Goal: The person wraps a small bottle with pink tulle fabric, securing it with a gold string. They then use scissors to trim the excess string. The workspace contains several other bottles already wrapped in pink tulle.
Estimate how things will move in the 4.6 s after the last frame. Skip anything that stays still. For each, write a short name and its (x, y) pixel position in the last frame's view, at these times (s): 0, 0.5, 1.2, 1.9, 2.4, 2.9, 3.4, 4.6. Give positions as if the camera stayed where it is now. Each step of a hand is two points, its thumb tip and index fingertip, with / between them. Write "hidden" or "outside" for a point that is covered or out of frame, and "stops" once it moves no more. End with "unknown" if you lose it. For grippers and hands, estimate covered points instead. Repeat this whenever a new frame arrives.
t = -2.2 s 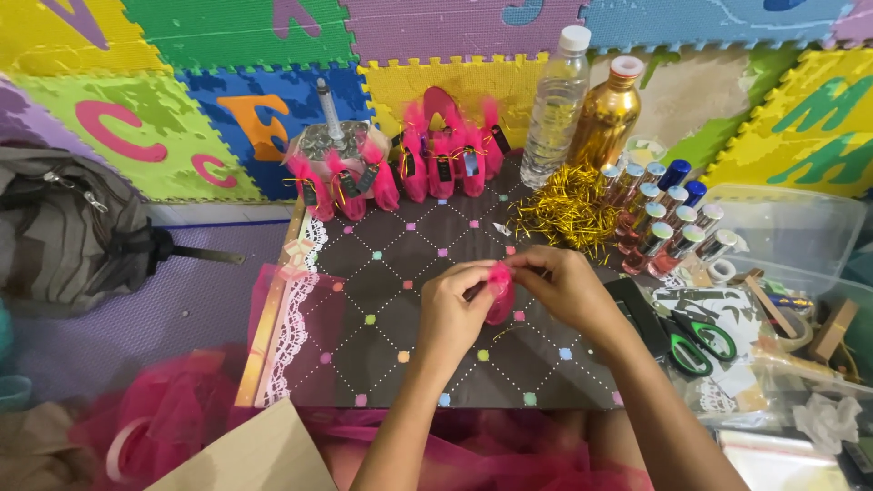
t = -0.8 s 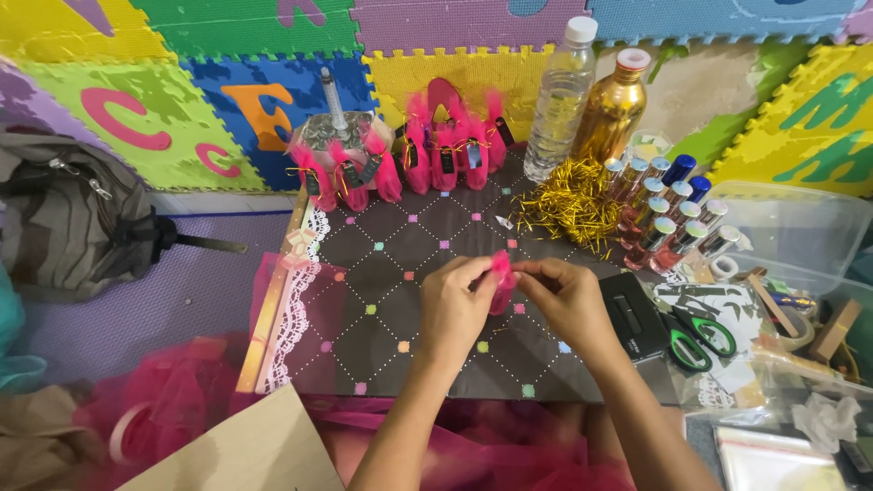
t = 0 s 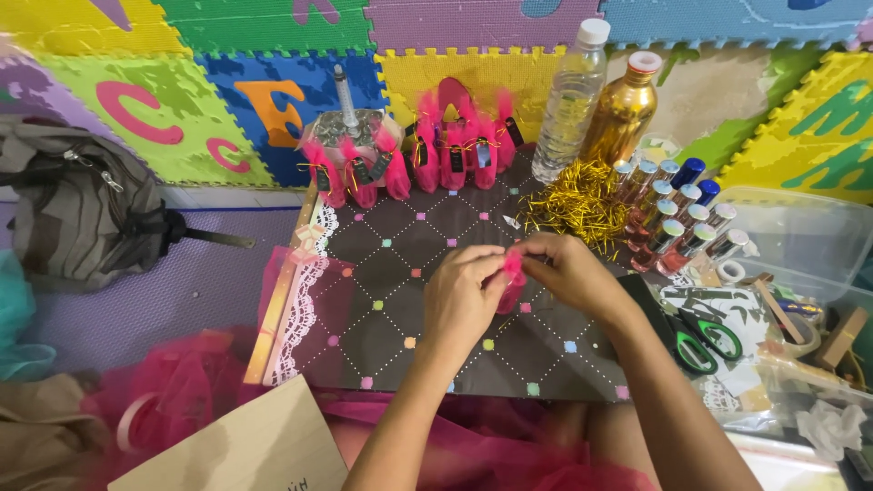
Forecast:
left hand: (506, 274)/(510, 261) (498, 272)/(502, 262) (491, 247)/(495, 254) (491, 256)/(493, 252) (499, 258)/(496, 260) (504, 258)/(510, 264) (501, 259)/(509, 260) (509, 283)/(509, 249)
right hand: (524, 268)/(510, 265) (524, 271)/(514, 259) (515, 292)/(510, 283) (504, 290)/(506, 285) (530, 272)/(526, 263) (513, 258)/(497, 252) (536, 257)/(527, 256) (538, 303)/(542, 278)

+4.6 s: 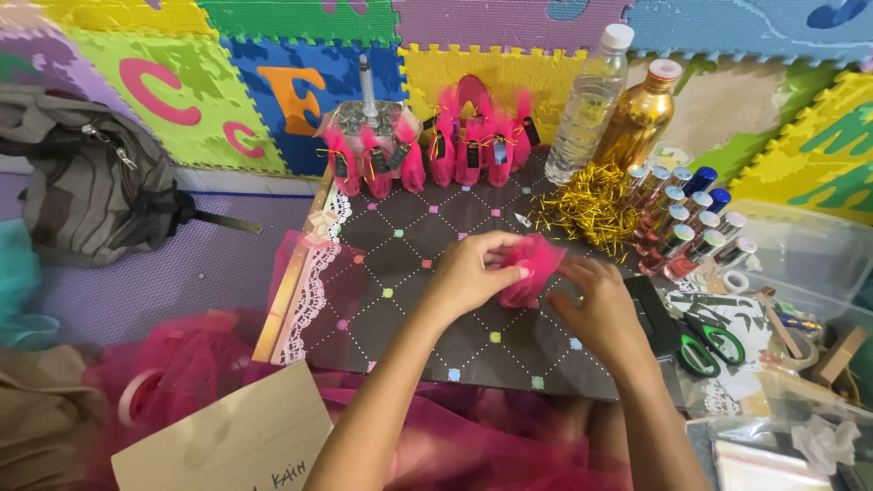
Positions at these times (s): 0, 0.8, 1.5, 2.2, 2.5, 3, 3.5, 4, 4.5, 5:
small bottle wrapped in pink tulle: (527, 273) (528, 273) (523, 270) (521, 269) (521, 267) (522, 274) (521, 274) (519, 287) stops
left hand: (523, 276)/(524, 243) (517, 284)/(512, 253) (504, 261)/(514, 249) (504, 255)/(515, 240) (508, 256)/(523, 233) (504, 283)/(496, 254) (508, 265)/(515, 258) (515, 279)/(517, 250) (521, 290)/(520, 280) (528, 296)/(527, 264)
right hand: (549, 299)/(554, 275) (516, 298)/(530, 261) (508, 280)/(524, 273) (521, 268)/(523, 264) (515, 270)/(518, 264) (520, 268)/(523, 260) (522, 273)/(525, 260) (531, 283)/(525, 272) (538, 295)/(527, 285) (523, 288)/(512, 264)

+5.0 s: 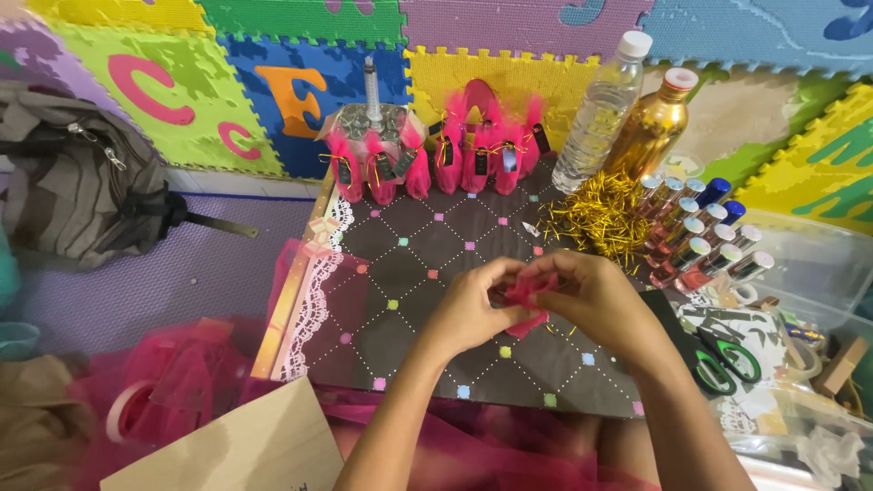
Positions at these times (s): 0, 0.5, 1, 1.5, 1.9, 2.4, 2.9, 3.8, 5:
small bottle wrapped in pink tulle: (528, 306) (521, 307) (519, 309) (516, 312) (518, 310) (510, 313) (511, 314) (519, 302) (505, 292)
left hand: (535, 314)/(533, 279) (527, 310)/(529, 297) (527, 309)/(529, 296) (520, 308)/(531, 288) (521, 298)/(533, 294) (503, 297)/(514, 304) (509, 292)/(524, 297) (508, 298)/(513, 288) (514, 300)/(518, 291)
right hand: (530, 305)/(518, 279) (557, 280)/(557, 257) (535, 322)/(542, 299) (528, 316)/(536, 304) (527, 313)/(535, 304) (513, 315)/(524, 307) (507, 308)/(514, 292) (526, 299)/(531, 290) (527, 293)/(528, 285)

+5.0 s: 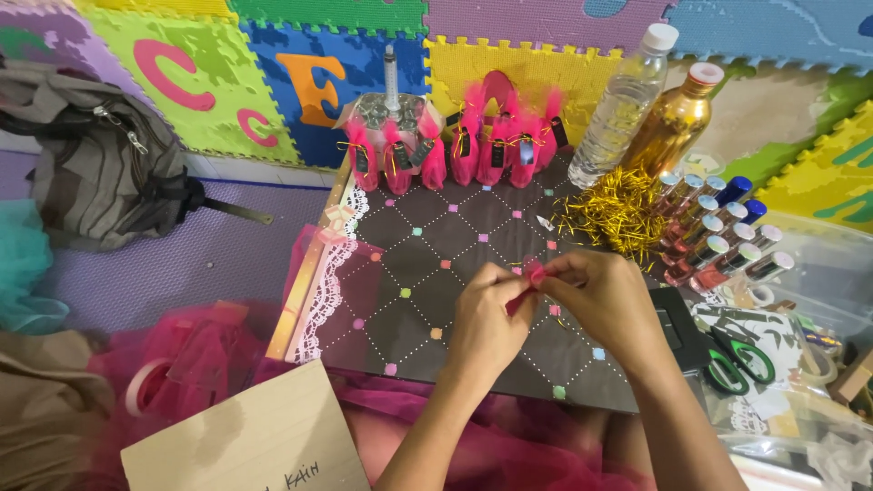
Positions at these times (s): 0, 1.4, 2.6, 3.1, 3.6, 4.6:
small bottle wrapped in pink tulle: (524, 286) (525, 296) (512, 296) stops
left hand: (532, 295)/(537, 286) (523, 290)/(530, 276) (517, 285)/(523, 274) (517, 287)/(518, 280) (507, 288)/(512, 276) (491, 297)/(497, 282)
right hand: (547, 288)/(548, 280) (542, 302)/(536, 288) (533, 267)/(531, 264) (530, 300)/(525, 281) (522, 302)/(523, 283) (518, 294)/(523, 289)

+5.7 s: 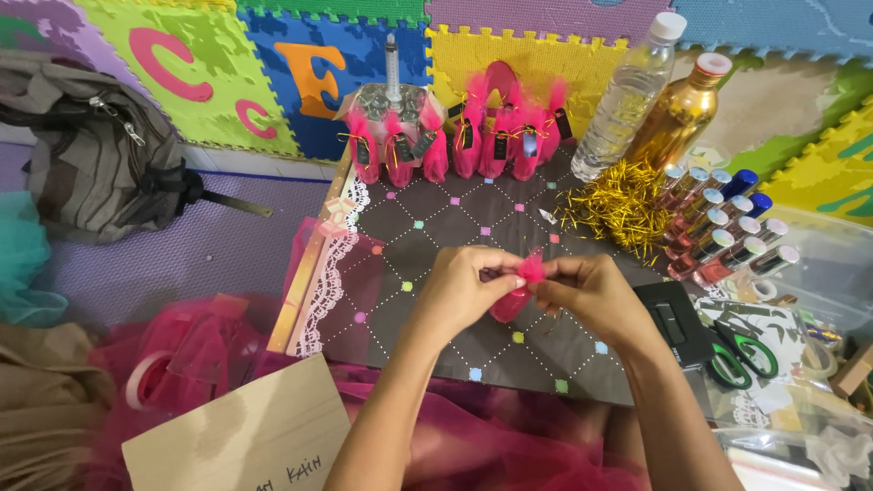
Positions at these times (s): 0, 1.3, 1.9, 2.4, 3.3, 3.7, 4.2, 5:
small bottle wrapped in pink tulle: (517, 291) (509, 289) (509, 292) (510, 293) (511, 293) (510, 291) (503, 285) (508, 275)
gold twist tie: (544, 319) (539, 256) (536, 274) (522, 263) (528, 266) (530, 267) hidden hidden
left hand: (513, 282)/(523, 268) (508, 269)/(515, 262) (505, 279)/(509, 279) (506, 277)/(522, 265) (506, 281)/(520, 268) (506, 279)/(514, 267) (502, 275)/(504, 267) (507, 271)/(506, 266)
right hand: (539, 295)/(531, 284) (553, 271)/(547, 260) (546, 273)/(553, 247) (533, 271)/(526, 263) (533, 275)/(529, 273) (544, 281)/(537, 264) (505, 301)/(504, 289) (504, 293)/(497, 290)

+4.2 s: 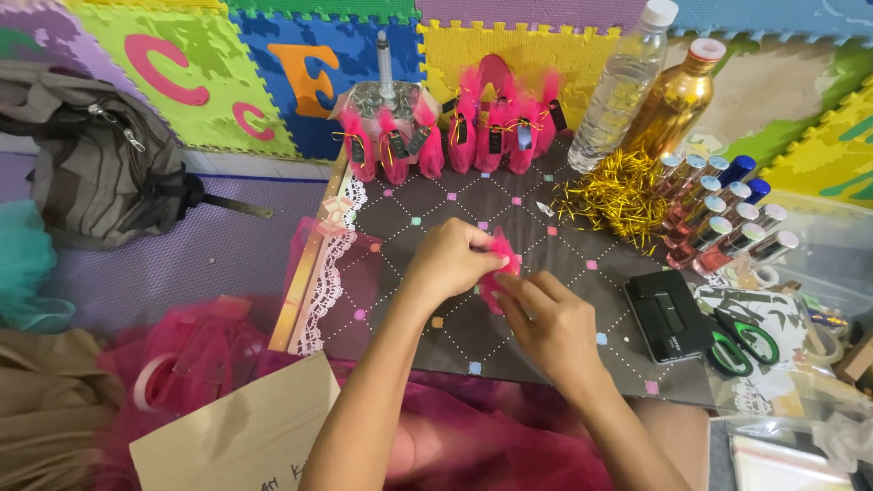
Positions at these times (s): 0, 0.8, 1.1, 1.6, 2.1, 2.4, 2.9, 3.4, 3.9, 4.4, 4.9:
small bottle wrapped in pink tulle: (498, 277) (502, 267) (501, 276) (501, 280) (501, 280) (500, 277) (507, 269) (512, 269) (513, 267) (520, 267) (507, 278)
right hand: (499, 293)/(498, 281) (499, 285)/(491, 282) (531, 271)/(532, 250) (533, 254)/(530, 251) (529, 257)/(525, 246) (509, 287)/(505, 280) (499, 295)/(488, 282) (504, 308)/(496, 313) (500, 304)/(496, 296) (502, 303)/(497, 312) (514, 297)/(514, 283)

